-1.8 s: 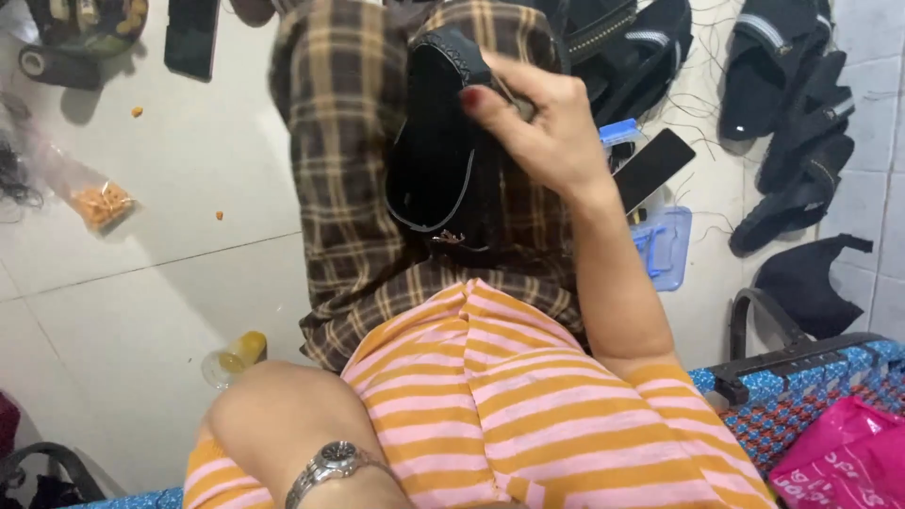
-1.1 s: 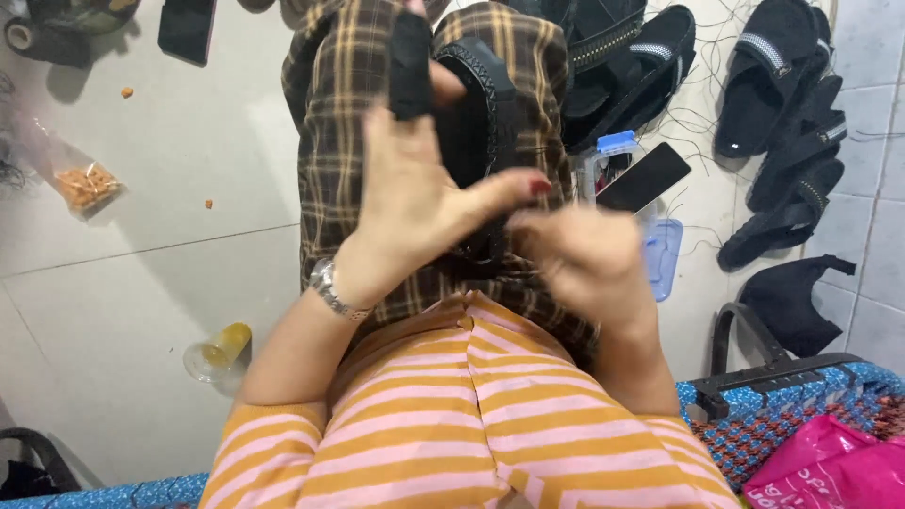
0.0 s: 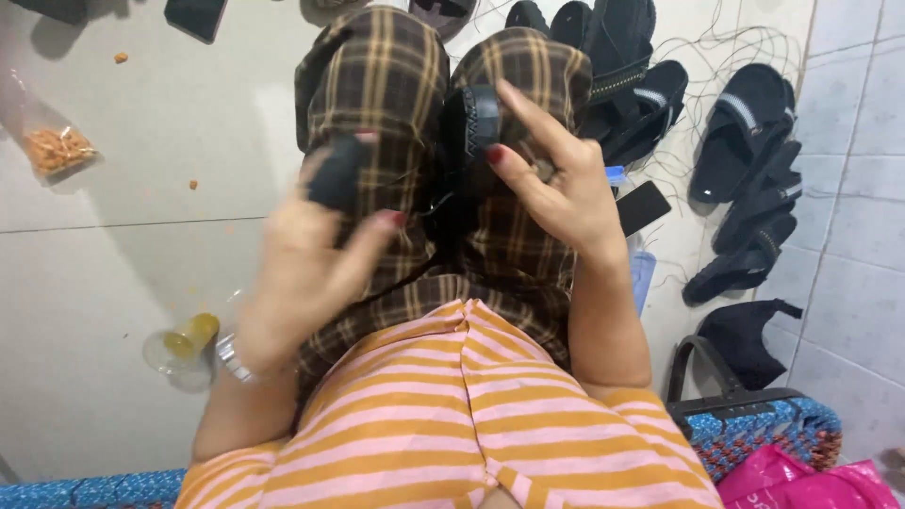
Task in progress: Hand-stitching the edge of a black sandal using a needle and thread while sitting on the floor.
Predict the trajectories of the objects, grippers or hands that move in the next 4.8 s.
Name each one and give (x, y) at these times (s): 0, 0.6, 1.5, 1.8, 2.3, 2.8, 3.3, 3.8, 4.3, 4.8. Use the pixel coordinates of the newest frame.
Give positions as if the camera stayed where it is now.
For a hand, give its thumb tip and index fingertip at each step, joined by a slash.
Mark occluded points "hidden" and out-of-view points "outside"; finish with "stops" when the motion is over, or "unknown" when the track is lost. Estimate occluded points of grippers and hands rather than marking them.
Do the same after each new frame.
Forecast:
black sandal: (467, 148) (469, 141) (474, 168) (472, 161) (474, 149) (475, 158) (503, 156) (509, 151) (499, 148) (492, 158)
wooden-handled stitching awl: (543, 170) (532, 173) (516, 178) (532, 187) (542, 203) (551, 218) (563, 218) (556, 212) (538, 204) (517, 207)
thin dark thread: (438, 202) (455, 176) hidden hidden hidden (452, 204) hidden hidden hidden (475, 202)
left hand: (386, 215)/(358, 153) (441, 195)/(446, 197) unknown
right hand: (493, 164)/(500, 100) (488, 236)/(480, 195) (476, 170)/(492, 94) (509, 154)/(508, 91) (500, 205)/(507, 116) (543, 234)/(510, 191) (552, 236)/(521, 188) (562, 230)/(526, 186) (538, 219)/(511, 184) (521, 223)/(519, 201)

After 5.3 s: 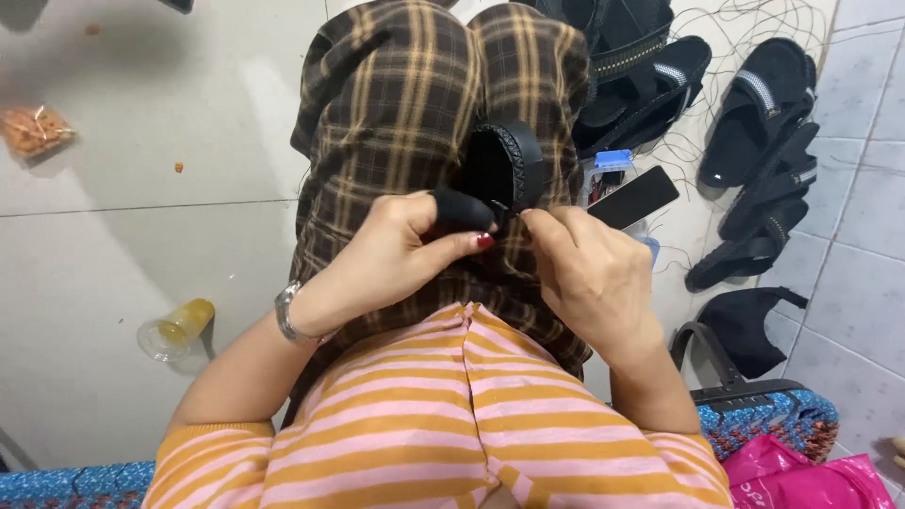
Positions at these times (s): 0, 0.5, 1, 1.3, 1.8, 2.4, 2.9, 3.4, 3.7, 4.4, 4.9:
black sandal: (502, 170) (497, 167) (512, 167) (489, 167) (489, 167) (489, 167) (489, 167) (474, 147) (459, 160) (459, 160) (509, 165)
wooden-handled stitching awl: (518, 216) (581, 272) (628, 257) (735, 277) (869, 301) (554, 265) (583, 214) (528, 199) (509, 261) (561, 230) (576, 242)
thin dark thread: (498, 216) (512, 247) (549, 246) (473, 255) (442, 191) (498, 227) (510, 195) (492, 200) (481, 203) (456, 210) hidden
left hand: (476, 233)/(483, 210) (483, 216)/(485, 178) (504, 221)/(504, 186) (457, 274)/(457, 252) (216, 134)/(198, 143) (473, 208)/(441, 213) (482, 171)/(436, 209) (455, 196)/(447, 218) (483, 245)/(474, 222) (458, 223)/(410, 140) (492, 196)/(499, 137)
right hand: (541, 238)/(531, 218) (533, 269)/(534, 257) (584, 261)/(588, 264) (495, 256)/(484, 240) outside (528, 235)/(530, 236) (536, 207)/(542, 209) (492, 169)/(525, 95) (494, 324)/(474, 302) (555, 243)/(517, 203) (561, 266)/(539, 194)

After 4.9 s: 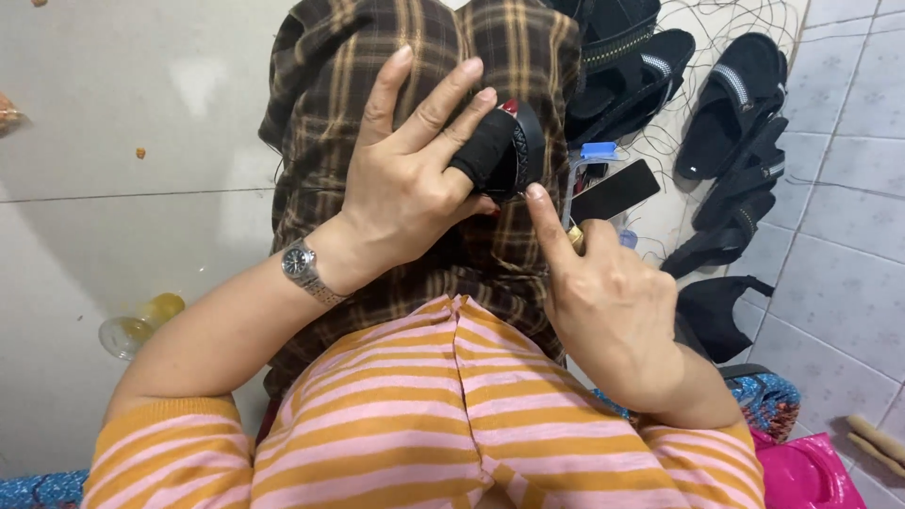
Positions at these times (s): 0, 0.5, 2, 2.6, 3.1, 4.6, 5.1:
black sandal: (516, 153) (507, 144) (495, 165) (480, 164) (480, 164) (480, 164) (503, 172)
wooden-handled stitching awl: (573, 235) (538, 202) (565, 265) (690, 259) (791, 254) (563, 235) (568, 239)
thin dark thread: hidden hidden (503, 250) (458, 250) (424, 189) (411, 186) hidden
left hand: (489, 185)/(499, 124) (480, 164)/(487, 119) (479, 216)/(483, 178) (430, 248)/(422, 237) (317, 167)/(314, 160) (117, 119)/(73, 107) (477, 214)/(491, 138)
right hand: (557, 258)/(538, 185) (528, 227)/(516, 174) (528, 273)/(529, 271) (489, 254)/(481, 246) (767, 233)/(787, 225) (548, 260)/(520, 213) (561, 254)/(522, 203)

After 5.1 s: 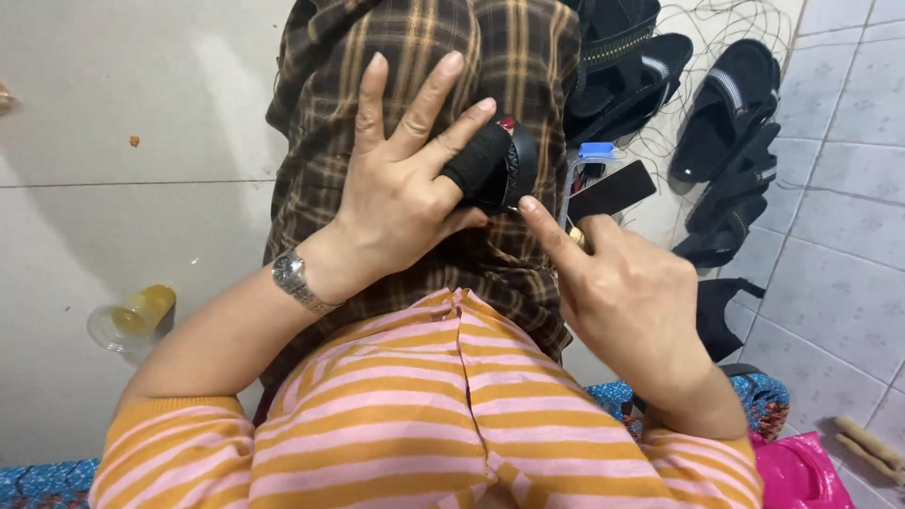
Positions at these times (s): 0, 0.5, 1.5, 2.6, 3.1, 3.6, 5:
black sandal: (509, 167) (512, 163) (482, 168) (488, 168) (475, 172) stops
wooden-handled stitching awl: (574, 235) (568, 232) (508, 223) (569, 272) hidden hidden (553, 233)
thin dark thread: hidden hidden (481, 225) (504, 249) (467, 255) (435, 206) (389, 189)
left hand: (481, 209)/(497, 132) (478, 198)/(498, 141) (459, 276)/(459, 267) (483, 222)/(482, 190) (436, 257)/(441, 218) (263, 145)/(245, 160) (231, 137)/(156, 84)
right hand: (566, 250)/(528, 198) (559, 261)/(528, 205) (519, 245)/(513, 224) (534, 278)/(535, 276) (497, 257)/(492, 240) unknown

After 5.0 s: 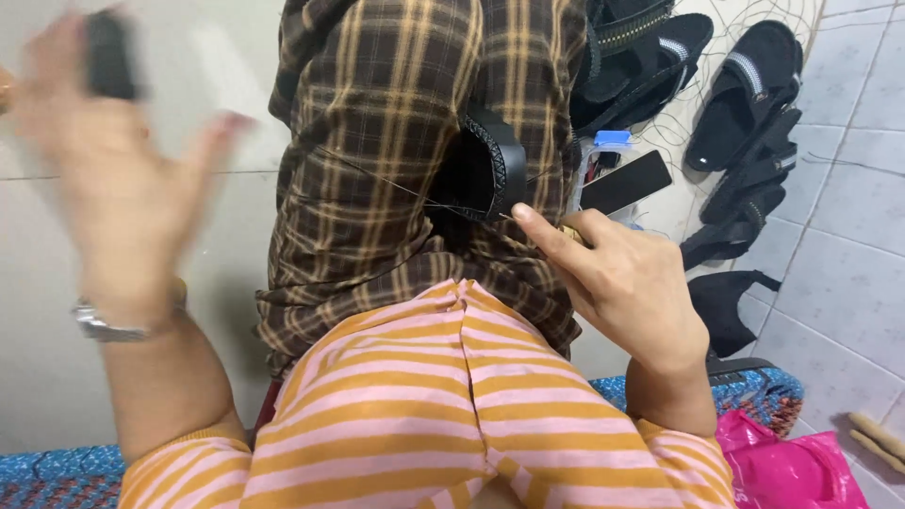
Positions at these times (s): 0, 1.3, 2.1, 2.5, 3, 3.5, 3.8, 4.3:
black sandal: (481, 167) (506, 166) (499, 168) (509, 177) (503, 173) (513, 172) (504, 172) (491, 165)
wooden-handled stitching awl: (566, 232) (546, 225) (515, 230) (581, 272) (575, 279) (586, 262) (574, 266) (872, 316)
thin dark thread: (396, 184) hidden (486, 225) (542, 255) (520, 248) (526, 243) (495, 242) (259, 145)
left hand: (236, 130)/(159, 76) (496, 183)/(496, 140) (472, 250)/(483, 231) (486, 248)/(497, 224) (492, 231)/(499, 194) (510, 229)/(514, 196) (475, 250)/(468, 232) (95, 82)/(58, 73)
right hand: (553, 246)/(520, 205) (539, 245)/(521, 199) (536, 245)/(523, 228) (605, 309)/(572, 262) (521, 275)/(530, 259) (549, 268)/(554, 268) (545, 268)/(532, 259) outside

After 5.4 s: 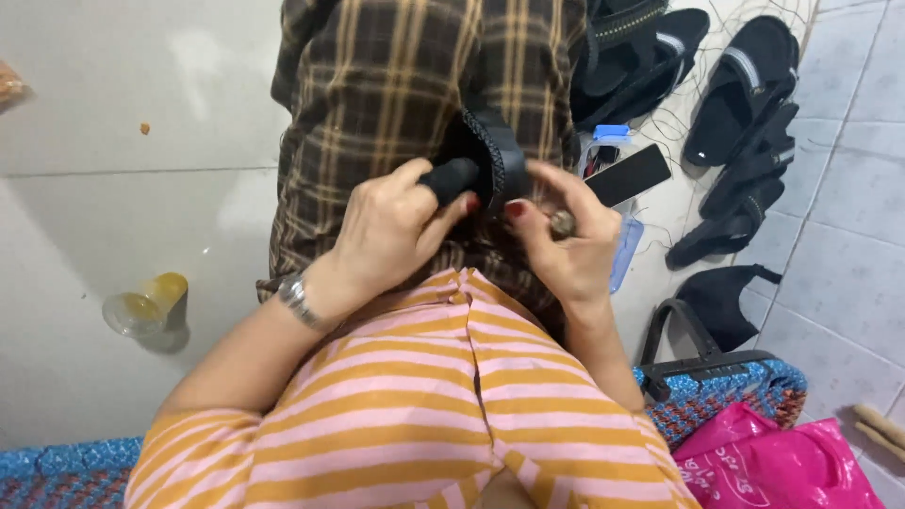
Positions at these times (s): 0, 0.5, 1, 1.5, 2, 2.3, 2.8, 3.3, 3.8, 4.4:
black sandal: (485, 163) (479, 157) (474, 176) (500, 171) (510, 167) (504, 154) (484, 165) (491, 169) (491, 168) (483, 172)
wooden-handled stitching awl: (561, 223) (560, 235) (558, 248) (564, 244) (560, 234) (538, 215) (518, 222) (577, 273) (591, 261) hidden
thin dark thread: (491, 215) (356, 177) (242, 145) hidden hidden hidden (481, 214) (535, 250) (523, 247) (468, 238)
left hand: (480, 206)/(439, 210) (481, 205)/(440, 226) (128, 115)/(112, 126) (496, 212)/(490, 146) (493, 203)/(492, 161) (499, 189)/(484, 153) (468, 255)/(479, 241) (473, 235)/(484, 207) (493, 227)/(494, 189) (426, 231)/(421, 181)
right hand: (509, 198)/(517, 180) (504, 226)/(515, 192) (548, 274)/(515, 230) (554, 262)/(520, 205) (560, 253)/(533, 211) (544, 239)/(517, 197) (537, 244)/(527, 223) (590, 302)/(565, 259) (550, 270)/(551, 261) (510, 248)/(505, 236)

